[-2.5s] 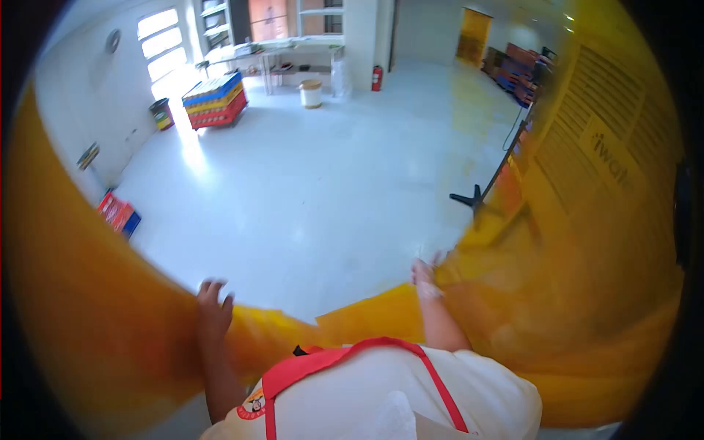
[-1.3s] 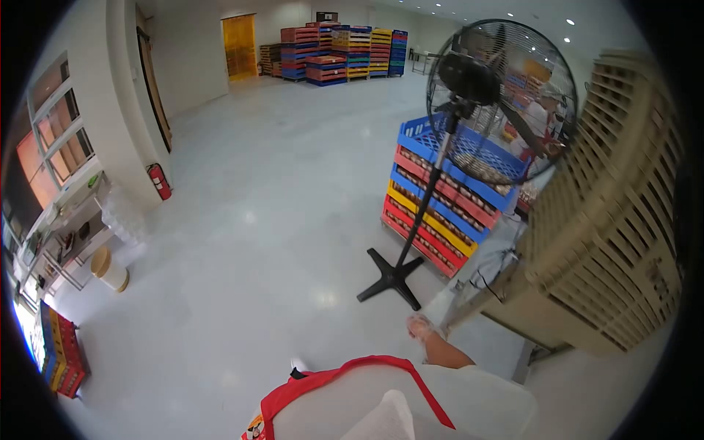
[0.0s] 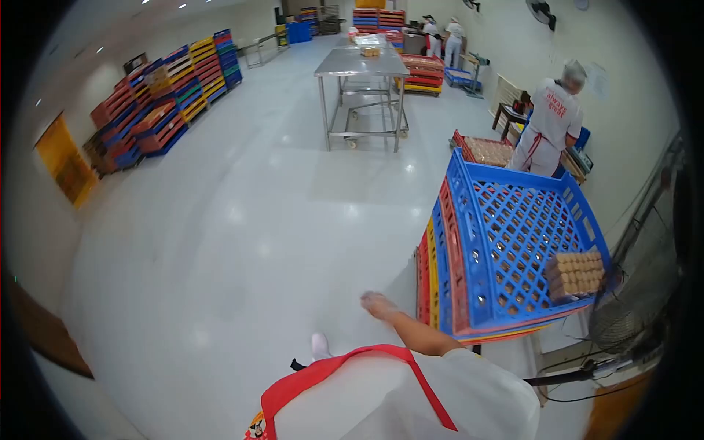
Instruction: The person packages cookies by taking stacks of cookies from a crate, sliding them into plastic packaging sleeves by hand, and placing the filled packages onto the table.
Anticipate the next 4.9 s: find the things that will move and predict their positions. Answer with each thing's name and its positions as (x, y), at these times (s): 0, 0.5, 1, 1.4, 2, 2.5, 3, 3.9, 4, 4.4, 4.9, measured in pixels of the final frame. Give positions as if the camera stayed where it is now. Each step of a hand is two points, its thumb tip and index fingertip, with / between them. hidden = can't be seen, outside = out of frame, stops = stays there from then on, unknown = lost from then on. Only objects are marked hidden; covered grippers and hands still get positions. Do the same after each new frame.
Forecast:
crumpled clear plastic bag: hidden hidden hidden hidden hidden hidden (418, 22) (380, 40) stops
left hand: (280, 412)/(280, 410) (268, 157)/(267, 160) (392, 46)/(397, 42) (419, 34)/(422, 32) (445, 34)/(448, 32) (442, 27)/(443, 26) (434, 28)/(435, 27) (402, 72)/(402, 75) (404, 72)/(404, 74) (393, 46)/(393, 47) (368, 48)/(367, 48)
right hand: (367, 310)/(365, 307) (411, 272)/(415, 275) (420, 102)/(420, 106) (453, 157)/(453, 161) (464, 97)/(464, 100) (454, 91)/(454, 93) (453, 85)/(454, 87) (385, 41)/(385, 41) (381, 41)/(380, 41) (377, 43)/(374, 41) (384, 41)/(382, 40)

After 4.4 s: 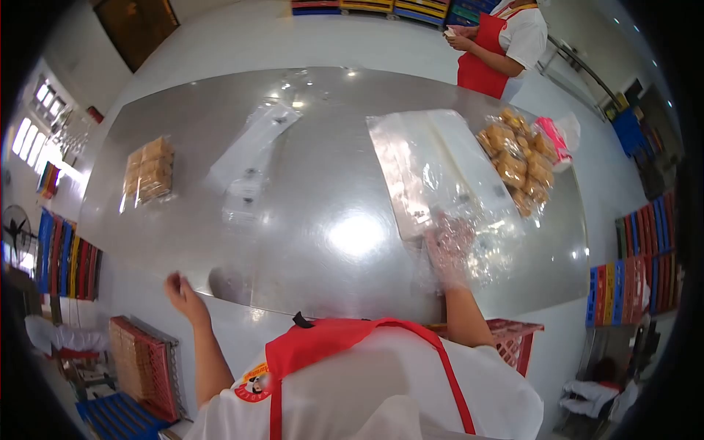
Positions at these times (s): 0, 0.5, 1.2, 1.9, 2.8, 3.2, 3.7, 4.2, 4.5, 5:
clear plastic sleeve: (242, 203) (247, 191) (277, 264) (231, 253) (281, 271) (297, 264) (296, 265) (242, 236) (258, 242) (258, 242)
left hand: (184, 277)/(180, 273) (246, 168)/(236, 162) (261, 261)/(259, 261) (214, 242)/(218, 235) (248, 207)/(255, 227) (247, 262)/(255, 259) (247, 274)/(248, 272) (206, 199)/(208, 201) stops
right hand: (429, 235)/(440, 214) (455, 279)/(474, 269) (285, 247)/(282, 244) (329, 219)/(340, 204) (253, 263)/(264, 265) (280, 238)/(277, 234) (272, 247)/(269, 244) (261, 167)/(264, 151) (315, 106)/(325, 97) (298, 90)/(307, 77)

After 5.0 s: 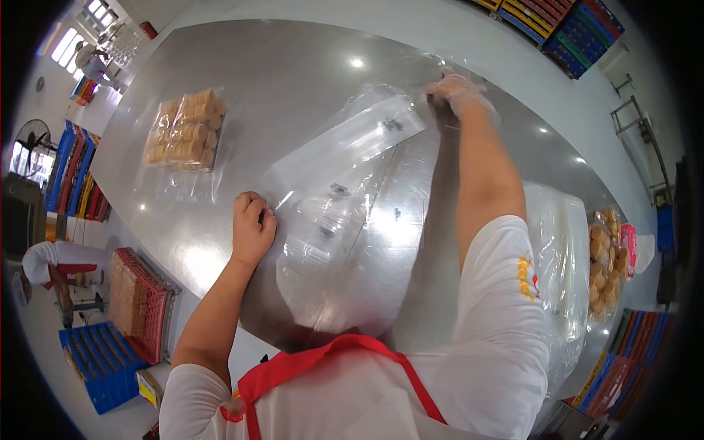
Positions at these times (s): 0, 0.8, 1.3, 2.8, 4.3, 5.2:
clear plastic sleeve: (445, 75) (445, 75) (415, 152) (327, 402) (398, 409) (359, 422)
left hand: (268, 213)/(265, 210) (267, 212)/(265, 209) (255, 217)/(255, 216) (293, 418)/(292, 420) outside (311, 374)/(311, 373)
right hand: (431, 91)/(444, 75) (466, 88)/(462, 86) (411, 193)/(408, 182) (293, 437)/(300, 416) (358, 405)/(391, 382) outside/(317, 428)

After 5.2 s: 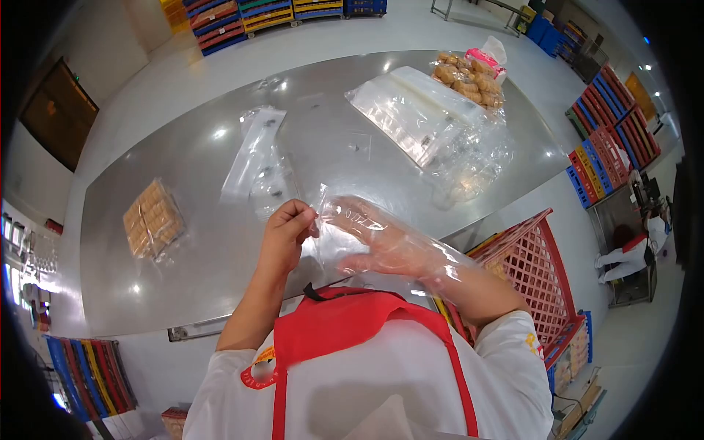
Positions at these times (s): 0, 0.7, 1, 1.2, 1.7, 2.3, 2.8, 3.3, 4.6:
clear plastic sleeve: (380, 240) (464, 255) (463, 262) (461, 260) (450, 253) (448, 256) (453, 263) (462, 268) (387, 232)
stack of narrow plastic sleeves: (253, 154) (255, 149) (259, 152) (257, 151) (255, 156) (258, 172) (241, 146) (322, 140) (312, 146)
left hand: (306, 210)/(307, 214) (279, 159)/(238, 144) (274, 165)/(243, 155) (274, 165)/(241, 160) (274, 164)/(241, 163) (253, 164)/(252, 168) (240, 121)/(233, 105) (304, 141)/(300, 118) (326, 195)/(324, 190)
right hand: (346, 260)/(331, 220) (432, 245)/(451, 204) (440, 245)/(459, 212) (436, 242)/(454, 212) (426, 236)/(439, 208) (423, 236)/(434, 212) (431, 239)/(440, 216) (444, 254)/(458, 228) (353, 245)/(338, 200)

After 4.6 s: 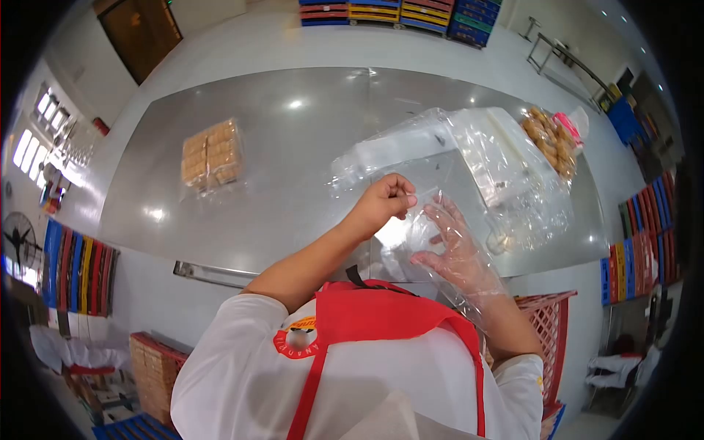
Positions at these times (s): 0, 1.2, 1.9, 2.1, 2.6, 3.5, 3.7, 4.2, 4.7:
clear plastic sleeve: (449, 253) (425, 218) (441, 209) stops
small clear pack of cookies: hidden hidden (507, 333) (507, 333) (515, 324) (499, 242) (481, 223) (505, 227) (533, 244)
left hand: (413, 198)/(411, 193) (411, 172)/(395, 156) (430, 187)/(420, 175) (417, 193)/(407, 189) (419, 196)/(405, 190) (508, 240)/(508, 198) (484, 222)/(484, 176) (508, 246)/(508, 171) (530, 281)/(561, 212)
right hand: (420, 253)/(427, 208) (453, 259)/(440, 258) (511, 371)/(505, 370) (537, 344)/(533, 346) (531, 312)/(528, 313) (552, 220)/(535, 211) (532, 217)/(509, 203) (554, 219)/(526, 199) (557, 214)/(538, 198)

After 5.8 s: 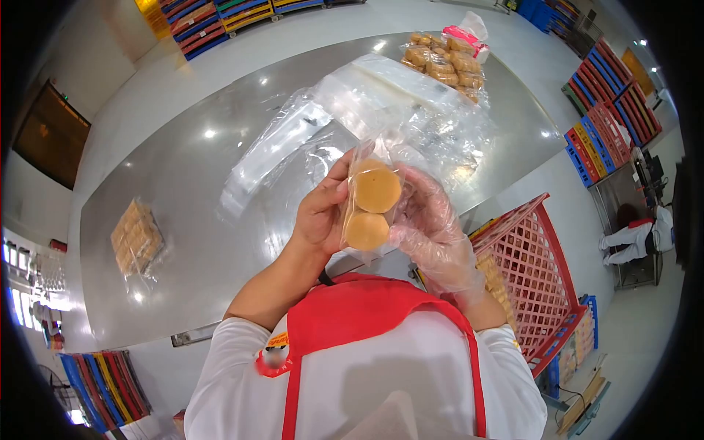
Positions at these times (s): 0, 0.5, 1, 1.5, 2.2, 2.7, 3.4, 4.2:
small clear pack of cookies: (372, 203) (384, 202) (358, 239) (508, 141) (515, 132) stops
small clear pack of cookies: (471, 282) (471, 282) (471, 282) (471, 282) (471, 282) (476, 269) (515, 214) (404, 207)
left hand: (340, 184)/(366, 144) (355, 175)/(387, 132) (353, 220)/(387, 211) (305, 185)/(285, 173) (326, 192)/(306, 180) (321, 196)/(300, 187) (343, 190)/(328, 169) (400, 209)/(391, 153)
right hand: (390, 237)/(397, 165) (399, 241)/(421, 164) (386, 231)/(412, 178) (535, 148)/(530, 149) (514, 238)/(514, 246) (481, 249)/(480, 250) (532, 216)/(527, 214) (453, 189)/(459, 179)

